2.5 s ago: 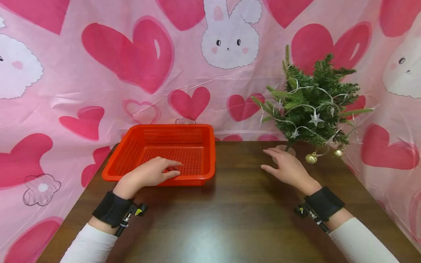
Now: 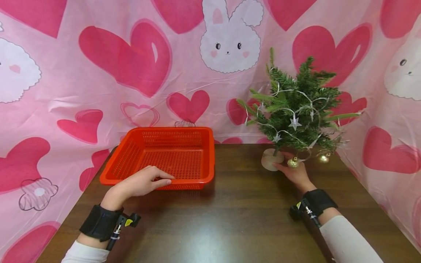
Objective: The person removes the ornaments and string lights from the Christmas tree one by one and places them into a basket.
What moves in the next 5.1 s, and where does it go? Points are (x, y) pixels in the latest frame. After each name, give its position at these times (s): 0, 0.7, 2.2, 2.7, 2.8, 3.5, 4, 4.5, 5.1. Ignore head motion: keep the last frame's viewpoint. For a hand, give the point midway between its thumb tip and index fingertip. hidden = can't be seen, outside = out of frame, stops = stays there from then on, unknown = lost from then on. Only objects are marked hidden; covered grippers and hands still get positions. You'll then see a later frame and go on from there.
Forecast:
small Christmas tree: (297, 110) (290, 110) (280, 110) (279, 110) (278, 110) stops
gold ball ornament: (293, 164) (280, 164) (255, 157) (256, 158) (257, 159) (254, 158) stops
gold ball ornament: (324, 159) (314, 162) (295, 167) (297, 168) (296, 168) (296, 169) (292, 169) stops
left hand: (172, 184) (171, 185) (172, 186) (176, 192) (176, 192) (176, 192) (176, 192) (176, 192) (181, 185)
right hand: (280, 160) (275, 161) (267, 162) (266, 162) (266, 162) (270, 161) (267, 158) stops

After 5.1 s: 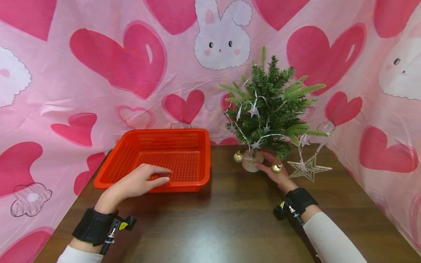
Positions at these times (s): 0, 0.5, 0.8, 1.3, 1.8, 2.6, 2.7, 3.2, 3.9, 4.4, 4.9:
left hand: (170, 179) (212, 153) (229, 145) (241, 150) (244, 154) (240, 145) (240, 144) (238, 142) (240, 144) (243, 147) (240, 144)

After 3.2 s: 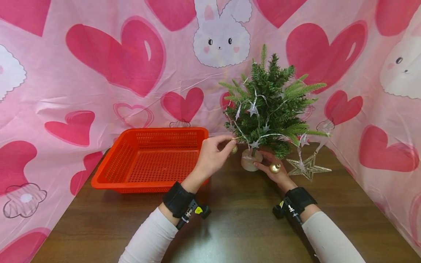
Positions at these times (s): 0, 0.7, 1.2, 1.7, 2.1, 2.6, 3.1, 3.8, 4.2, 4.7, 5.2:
gold ball ornament: (234, 149) (235, 151) (237, 155) (235, 150) (226, 149) (210, 146) (188, 141) (158, 143) hidden hidden hidden
left hand: (237, 141) (238, 143) (242, 147) (239, 143) (230, 144) (213, 140) (189, 135) (159, 137) (149, 145) (140, 164) (137, 167)

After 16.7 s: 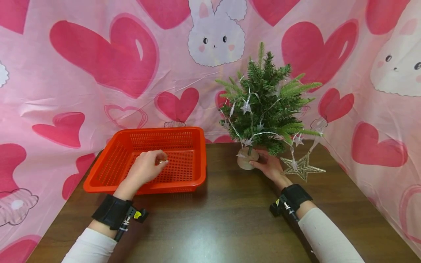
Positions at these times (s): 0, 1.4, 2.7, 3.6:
gold ball ornament: (162, 161) hidden hidden (159, 189)
left hand: (166, 162) (151, 181) (175, 168) (254, 183)

